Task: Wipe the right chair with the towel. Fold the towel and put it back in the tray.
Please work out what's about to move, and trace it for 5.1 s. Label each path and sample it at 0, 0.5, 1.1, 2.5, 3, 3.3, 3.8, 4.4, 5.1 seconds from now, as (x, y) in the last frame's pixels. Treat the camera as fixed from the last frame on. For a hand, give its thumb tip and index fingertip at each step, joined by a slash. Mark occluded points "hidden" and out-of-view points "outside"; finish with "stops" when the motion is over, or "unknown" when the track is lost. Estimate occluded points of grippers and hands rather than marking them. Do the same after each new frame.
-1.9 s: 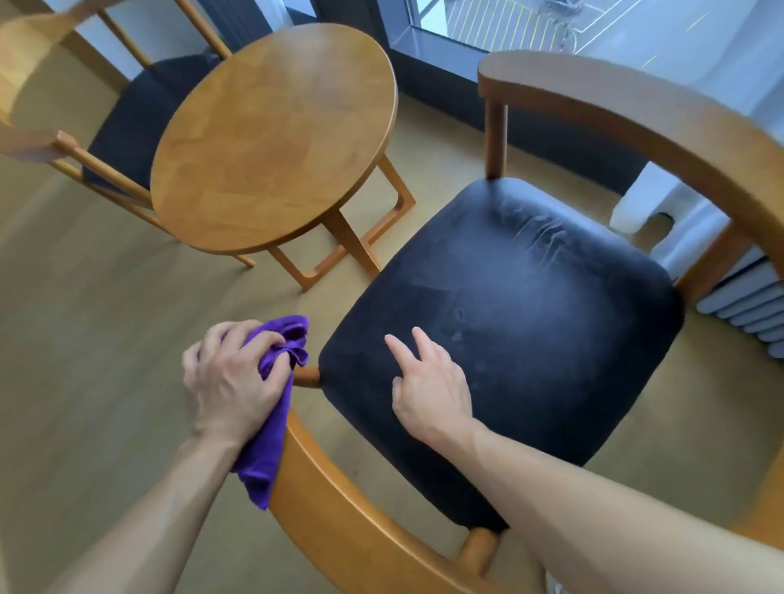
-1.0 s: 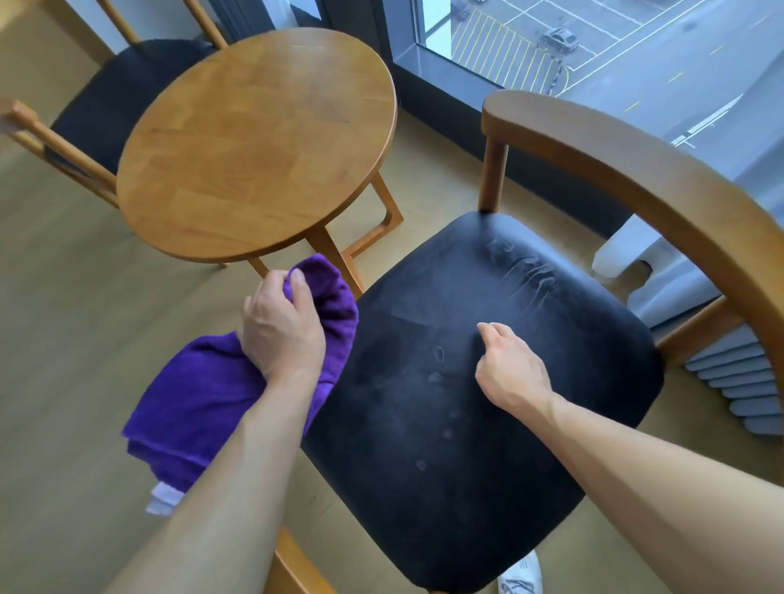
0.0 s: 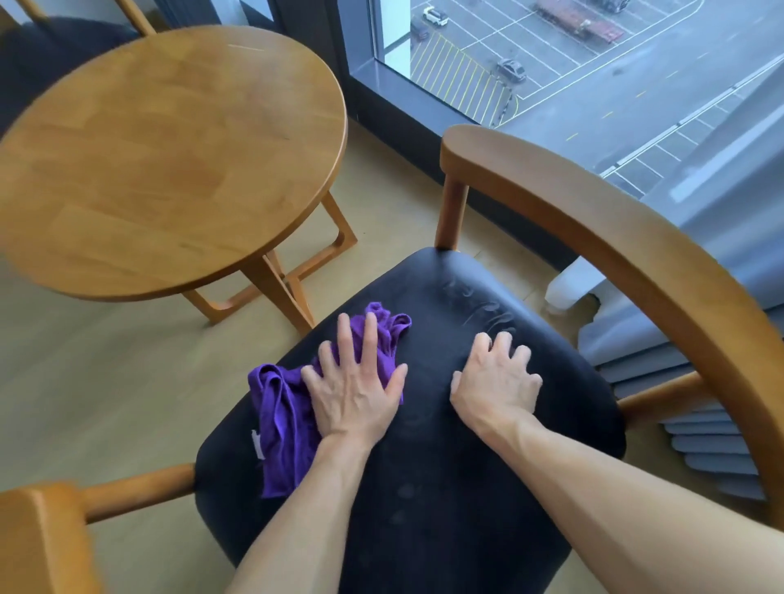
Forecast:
purple towel: (316, 394) (397, 372) (383, 355) hidden hidden hidden hidden hidden hidden
left hand: (396, 368)/(361, 320) (478, 341)/(470, 334) (369, 314)/(383, 297) unknown
right hand: (463, 371)/(482, 346) (493, 319)/(506, 295) (404, 341)/(404, 251) unknown

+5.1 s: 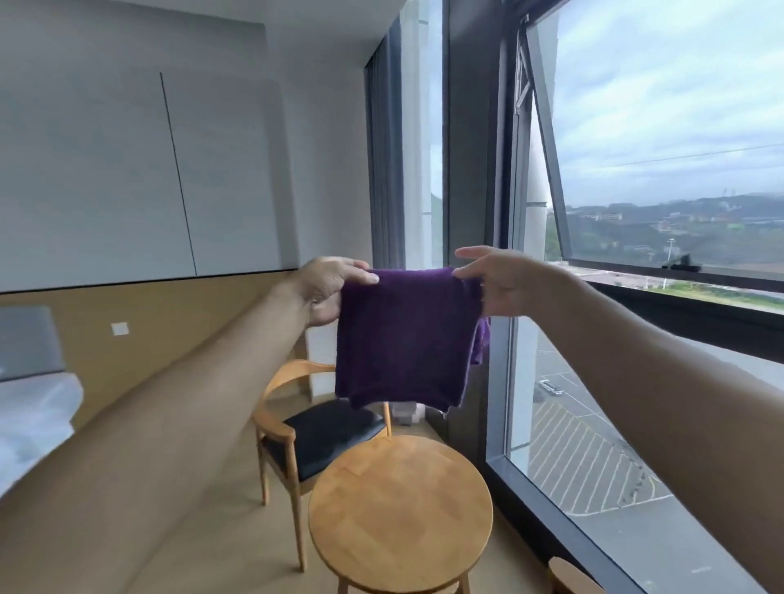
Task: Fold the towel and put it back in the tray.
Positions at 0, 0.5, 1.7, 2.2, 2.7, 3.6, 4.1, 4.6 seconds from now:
purple towel: (408, 337) (245, 361) outside outside outside hidden hidden hidden
left hand: (375, 286)/(379, 273) (181, 298)/(189, 280) outside outside outside unknown
right hand: (452, 282)/(447, 261) (275, 301)/(283, 289) outside outside outside unknown

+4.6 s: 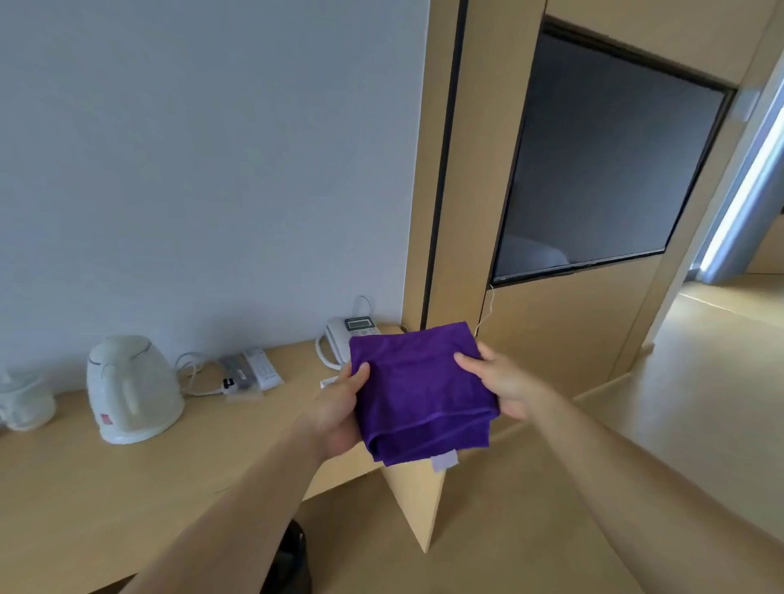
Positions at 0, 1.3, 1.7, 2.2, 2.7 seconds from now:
purple towel: (423, 393) (397, 390) stops
left hand: (372, 367)/(380, 360) (374, 391)/(364, 394) (374, 394)/(353, 384) (397, 410)/(373, 374) (396, 409)/(368, 376)
right hand: (449, 354)/(450, 344) (409, 378)/(414, 375) (411, 371)/(415, 361) (407, 395)/(395, 366) (413, 399)/(396, 367)

